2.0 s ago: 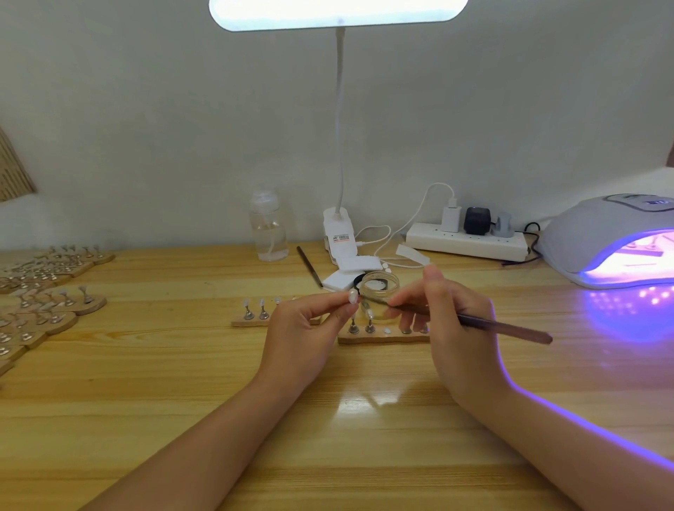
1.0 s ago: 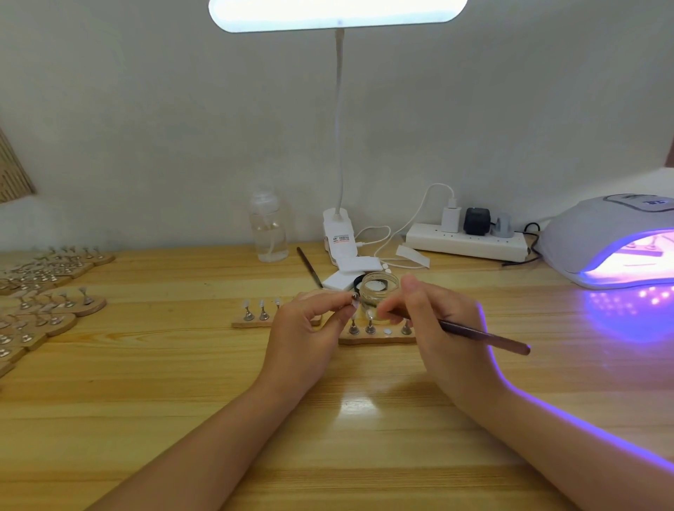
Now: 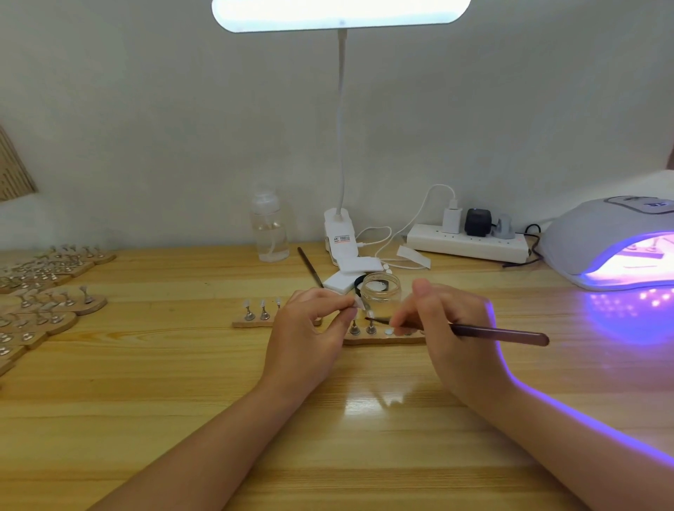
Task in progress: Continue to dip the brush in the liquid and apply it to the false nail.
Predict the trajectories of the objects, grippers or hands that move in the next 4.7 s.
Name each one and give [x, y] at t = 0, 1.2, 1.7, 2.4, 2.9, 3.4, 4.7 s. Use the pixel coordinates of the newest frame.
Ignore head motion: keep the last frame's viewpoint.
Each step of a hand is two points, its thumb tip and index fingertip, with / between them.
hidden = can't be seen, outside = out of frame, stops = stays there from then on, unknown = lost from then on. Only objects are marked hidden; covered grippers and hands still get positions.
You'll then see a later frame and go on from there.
brown nail brush: [457, 329] [448, 330] [458, 316] [431, 323] [432, 328] [452, 323] [423, 342]
false nail on metal stand: [356, 303] [356, 306] [361, 303] [379, 305] [391, 324] stops
left hand: [356, 310]/[370, 300] [359, 312]/[365, 303] [362, 309]/[373, 300] [383, 319]/[381, 291] [370, 331]/[358, 286] [361, 331]/[348, 280] [386, 326]/[393, 313]
right hand: [416, 277]/[385, 317] [410, 282]/[380, 324] [418, 263]/[394, 283] [375, 308]/[378, 291] [386, 322]/[384, 307] [403, 324]/[407, 306] [379, 318]/[379, 304]

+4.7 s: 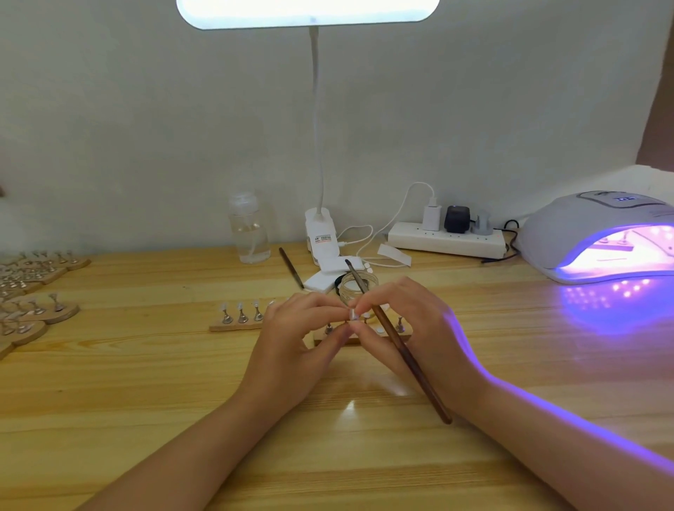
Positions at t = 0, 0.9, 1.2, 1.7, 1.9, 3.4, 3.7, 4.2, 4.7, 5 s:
brown nail brush: [397, 340] [398, 241] [383, 251] [410, 234] [429, 225] [429, 330] [429, 327] [420, 324] [424, 316] [423, 315]
false nail on metal stand: [354, 318] [336, 305] stops
left hand: [361, 326]/[367, 312] [339, 314]/[350, 313] [339, 314]/[349, 305] [341, 313]/[350, 305] [341, 313]/[350, 303] [334, 314]/[351, 302] stops
right hand: [353, 319]/[353, 304] [357, 235]/[377, 253] [341, 253]/[370, 261] [374, 222]/[396, 243] [396, 208]/[412, 232] [385, 286]/[370, 322] [387, 281]/[369, 321] [377, 280]/[364, 313] [389, 272]/[366, 307] [389, 275]/[364, 306]

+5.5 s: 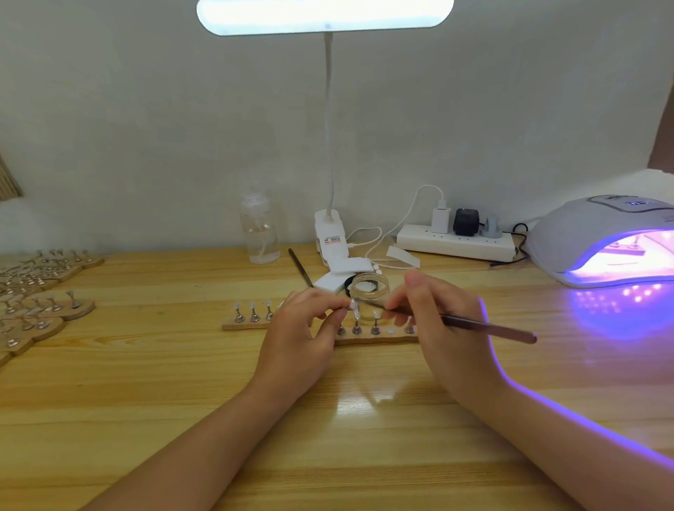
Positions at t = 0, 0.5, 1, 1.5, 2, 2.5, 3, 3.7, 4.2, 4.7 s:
brown nail brush: [445, 319] [452, 320] [446, 329] [439, 330] [436, 326] [456, 319] [426, 343] [436, 340] [441, 341] [425, 337]
right hand: [403, 269]/[382, 311] [414, 268]/[389, 305] [411, 281]/[380, 315] [399, 283]/[373, 322] [391, 278]/[377, 314] [449, 268]/[394, 313] [382, 303]/[367, 312] [398, 294]/[369, 330] [408, 290]/[375, 327] [395, 291]/[366, 319]

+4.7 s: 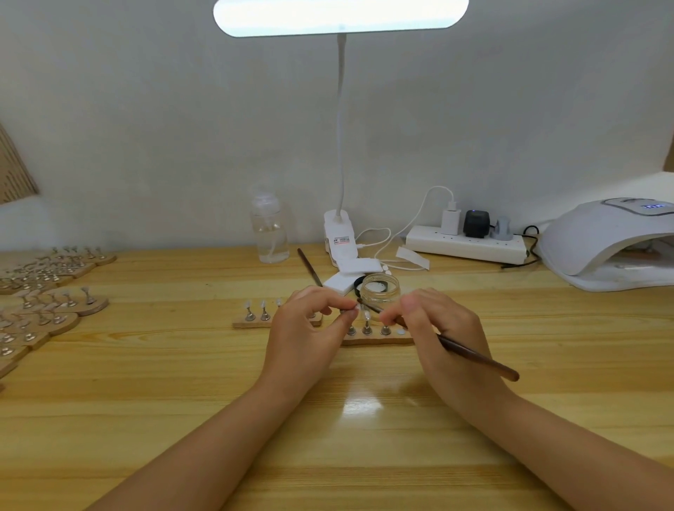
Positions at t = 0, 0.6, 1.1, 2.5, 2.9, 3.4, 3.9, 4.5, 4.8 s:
brown nail brush: [438, 338] [440, 337] [442, 339] [450, 342] [439, 339] [448, 346] [443, 344] [456, 343] [459, 340]
left hand: [357, 313]/[363, 306] [357, 313]/[363, 304] [356, 311]/[362, 305] [348, 307]/[363, 293] [352, 305]/[365, 293] [353, 308]/[364, 298] [353, 309]/[364, 300] [355, 310]/[366, 302] [357, 310]/[370, 294]
right hand: [408, 292]/[378, 320] [411, 291]/[380, 321] [412, 291]/[379, 320] [409, 294]/[380, 326] [404, 296]/[379, 314] [408, 293]/[382, 321] [408, 294]/[383, 322] [420, 288]/[388, 323] [427, 287]/[388, 320]

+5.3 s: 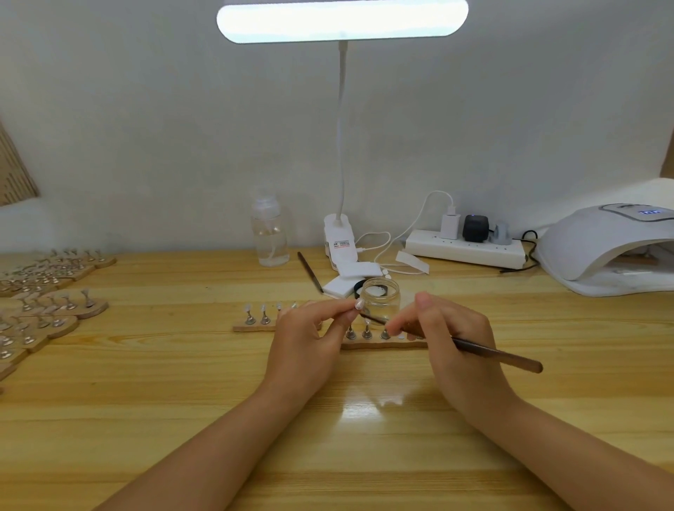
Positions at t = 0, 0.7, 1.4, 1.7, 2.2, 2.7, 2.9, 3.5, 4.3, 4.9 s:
brown nail brush: [451, 341] [452, 341] [436, 348] [436, 350] [446, 356] [448, 353] [438, 350] [444, 348] [447, 341] [453, 344]
left hand: [357, 311]/[369, 294] [357, 311]/[368, 293] [355, 314]/[367, 304] [355, 315]/[367, 306] [355, 315]/[367, 307] [356, 316]/[368, 307] [356, 316]/[368, 309] [357, 316]/[368, 309] [359, 312]/[370, 297] [360, 312]/[372, 295]
right hand: [422, 292]/[385, 323] [423, 293]/[386, 321] [398, 304]/[383, 327] [400, 303]/[381, 327] [405, 304]/[384, 333] [408, 301]/[384, 332] [403, 301]/[380, 325] [406, 298]/[383, 324] [418, 294]/[386, 318] [423, 294]/[388, 320]

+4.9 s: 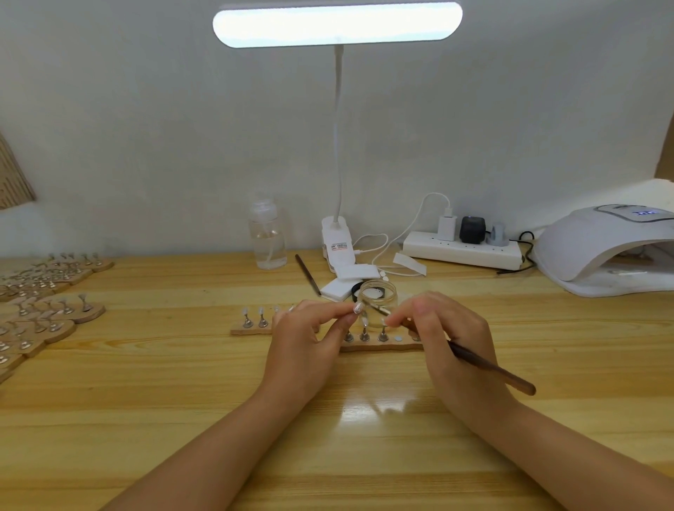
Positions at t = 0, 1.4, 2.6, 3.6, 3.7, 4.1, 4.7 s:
brown nail brush: [450, 346] [444, 360] [423, 342] [439, 328] [440, 327] [460, 328] [473, 311]
false nail on metal stand: [357, 308] [358, 311] [371, 321] [400, 330] stops
false nail on metal stand: hidden hidden [418, 325] [418, 325] [418, 325] [417, 330] [428, 301]
left hand: [357, 314]/[369, 297] [354, 317]/[364, 307] [377, 329]/[382, 309] [361, 338]/[352, 289] [361, 336]/[351, 287] [360, 337]/[349, 289] [365, 333]/[357, 284]
right hand: [419, 296]/[385, 322] [399, 309]/[381, 340] [363, 334]/[370, 310] [392, 328]/[395, 313] [392, 328]/[395, 311] [410, 327]/[413, 310] [423, 296]/[431, 280]

